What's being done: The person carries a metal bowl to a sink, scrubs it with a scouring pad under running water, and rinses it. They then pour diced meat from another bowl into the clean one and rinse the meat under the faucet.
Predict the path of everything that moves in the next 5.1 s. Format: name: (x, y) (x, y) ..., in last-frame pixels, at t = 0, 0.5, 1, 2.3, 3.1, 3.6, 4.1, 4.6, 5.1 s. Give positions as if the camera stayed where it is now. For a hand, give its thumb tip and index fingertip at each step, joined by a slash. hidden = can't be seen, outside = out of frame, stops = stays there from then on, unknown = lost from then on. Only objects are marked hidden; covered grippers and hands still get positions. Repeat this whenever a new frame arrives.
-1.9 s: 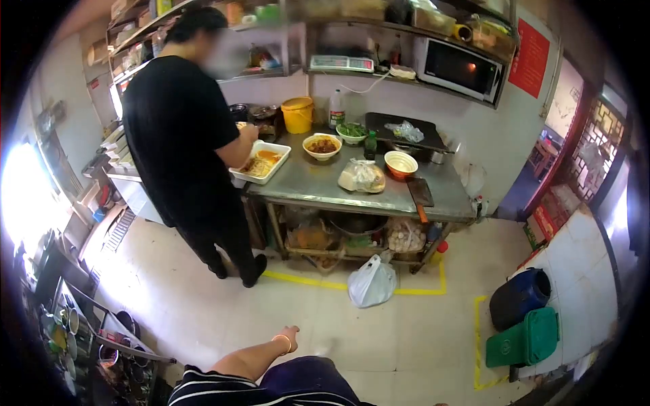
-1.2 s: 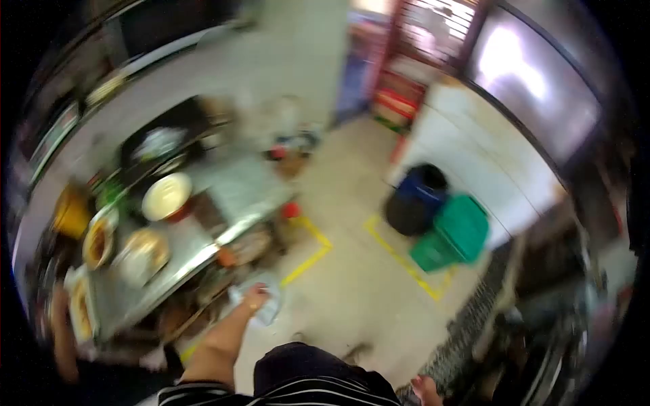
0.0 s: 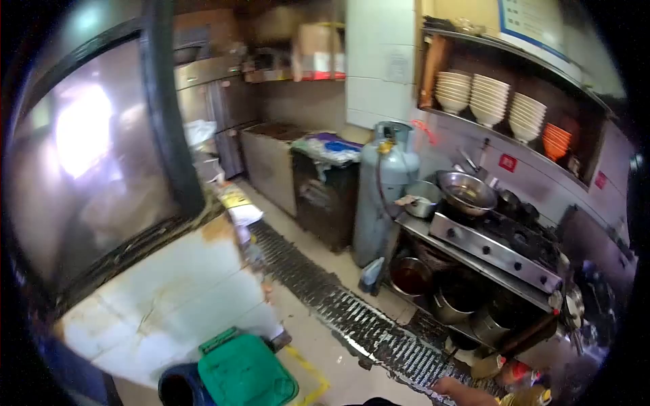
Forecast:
fluffy gray towel: (206, 167) (206, 167) (206, 167) (240, 130) (264, 135) (256, 134) (262, 137) (268, 139) (238, 163)
left hand: (248, 393)/(249, 396) (293, 318)/(290, 318) (285, 271)/(285, 275) (245, 186)/(243, 191) (261, 194)/(259, 201) (261, 191)/(258, 197) unknown
right hand: (431, 387)/(437, 388) (438, 332)/(440, 334) (339, 244)/(338, 242) (256, 107)/(258, 106) (263, 112)/(267, 110) (266, 114)/(270, 114) unknown

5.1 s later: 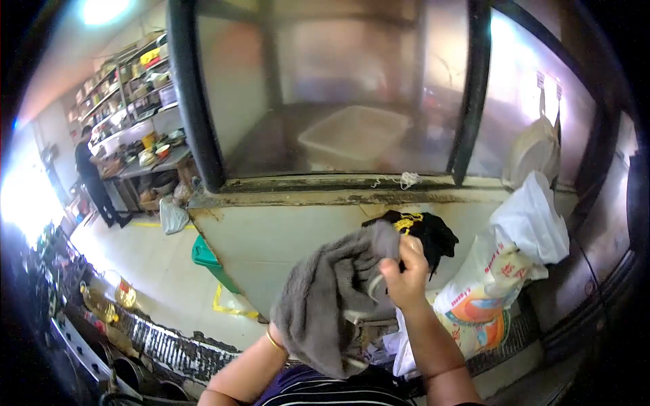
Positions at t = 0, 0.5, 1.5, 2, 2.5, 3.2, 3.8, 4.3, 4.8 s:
fluffy gray towel: (330, 294) (361, 289) hidden hidden hidden hidden hidden hidden hidden
worn gray rag: hidden hidden hidden hidden (60, 315) (60, 315) (47, 307) (61, 292) (77, 289)
left hand: (338, 303)/(336, 271) (384, 272)/(372, 240) (208, 345)/(209, 348) (166, 350)/(169, 352) (152, 355)/(157, 359) (57, 299)/(57, 299) (41, 303)/(41, 305) (53, 285)/(54, 286) (68, 295)/(73, 294)
right hand: (376, 265)/(388, 240) (367, 253)/(382, 232) (287, 339)/(287, 331) (196, 286)/(199, 284) (174, 252)/(176, 252) (117, 254)/(120, 253) (101, 255)/(103, 255) (88, 271)/(87, 274) (67, 274)/(67, 276)

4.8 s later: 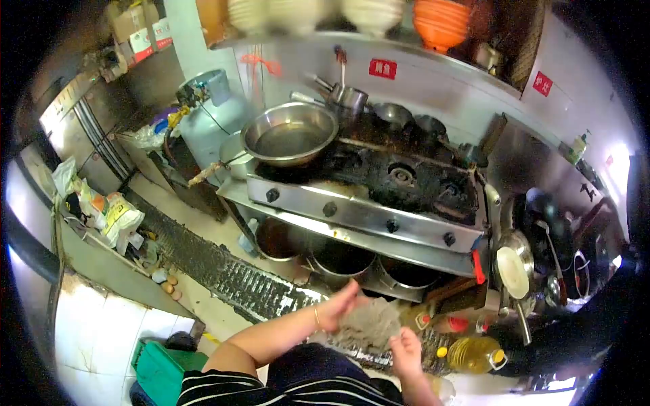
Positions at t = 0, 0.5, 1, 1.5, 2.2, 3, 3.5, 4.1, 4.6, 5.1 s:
worn gray rag: (368, 323) (371, 272) (394, 281) (387, 311) (424, 319) (443, 305) (268, 222) (240, 136) (246, 113) (310, 166)
crumpled gray-brown rag: (530, 304) (530, 304) (530, 304) (530, 304) (529, 304) (551, 301) (469, 237) (335, 139) (347, 134) (442, 256)
wide steel basin of oil: (290, 134) (290, 134) (290, 134) (290, 134) (290, 134) (290, 134) (290, 134) (289, 134) (296, 122) (381, 209)
left hand: (355, 286)/(374, 306) (346, 255)/(355, 244) (366, 269)/(375, 264) (394, 295)/(403, 301) (437, 302)/(443, 305) (452, 289)/(459, 293) (256, 206)/(270, 205) (239, 119)/(252, 121) (249, 103)/(256, 104) (315, 156)/(330, 161)
right hand: (389, 339)/(390, 335) (397, 277)/(397, 275) (432, 280)/(432, 278) (467, 329)/(469, 320) (528, 313)/(534, 301) (557, 308)/(553, 301) (486, 229)/(471, 228) (335, 130)/(333, 133) (352, 122)/(352, 125) (449, 248)/(451, 244)

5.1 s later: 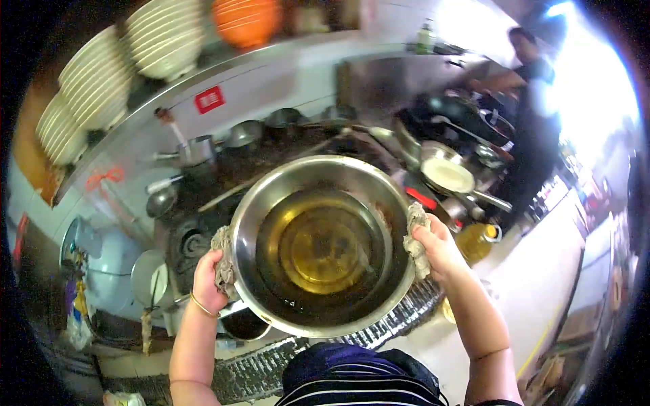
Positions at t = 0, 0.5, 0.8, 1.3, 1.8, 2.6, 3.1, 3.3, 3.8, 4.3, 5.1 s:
worn gray rag: (222, 259) (465, 282) (523, 265) (547, 233) (558, 238) (553, 205) (547, 200) (538, 204) (517, 202) (512, 199) (514, 193)
crumpled gray-brown rag: (416, 240) (572, 303) (584, 304) (597, 257) (595, 226) (568, 179) (549, 159) (541, 160) (519, 159) (515, 157) (528, 156)
wide steel basin of oil: (322, 246) (519, 293) (550, 288) (569, 253) (573, 235) (555, 192) (543, 179) (534, 181) (512, 182) (507, 178) (517, 175)
left hand: (220, 250)/(236, 242) (471, 279)/(473, 273) (528, 263)/(529, 258) (550, 236)/(549, 233) (561, 239)/(557, 235) (554, 202)/(549, 200) (547, 196)/(542, 195) (538, 199)/(533, 199) (521, 199)/(514, 198) (515, 196)/(509, 196) (516, 190)/(511, 190)
right hand: (414, 227)/(408, 219) (560, 298)/(556, 290) (572, 309)/(570, 305) (587, 273)/(586, 270) (586, 229)/(583, 227) (560, 180)/(557, 178) (542, 159)/(538, 158) (532, 161)/(529, 161) (511, 161)/(506, 162) (508, 158)/(504, 158) (520, 159)/(516, 160)

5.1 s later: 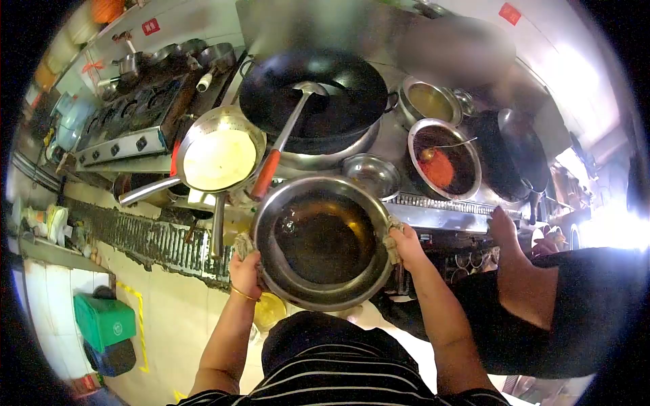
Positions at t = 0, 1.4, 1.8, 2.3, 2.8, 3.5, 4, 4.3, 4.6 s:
worn gray rag: (244, 251) (300, 226) (301, 233) (236, 265) (233, 259) (238, 260) (239, 256) stops
crumpled gray-brown rag: (393, 240) (463, 246) (461, 232) (381, 220) (377, 179) (279, 193) (367, 189) (365, 184) (358, 182)
wide steel basin of oil: (322, 243) (394, 236) (391, 228) (315, 237) (298, 223) (291, 228) (298, 222) stops
long wok ladle with red-brown handle: (287, 132) (287, 132) (287, 132) (287, 132) (287, 132) (297, 122) (352, 129) (352, 132) (336, 140)
left hand: (257, 253)/(254, 243) (312, 227)/(309, 213) (316, 239)/(311, 220) (252, 271)/(242, 252) (248, 260)/(238, 250) (254, 262)/(244, 255) (254, 256)/(245, 248) stops
right hand: (391, 231)/(388, 226) (466, 234)/(462, 230) (461, 220)/(457, 216) (379, 214)/(376, 211) (379, 183)/(381, 170) (275, 168)/(284, 164) (372, 169)/(364, 168) (377, 167)/(367, 171) (371, 157)/(357, 164)

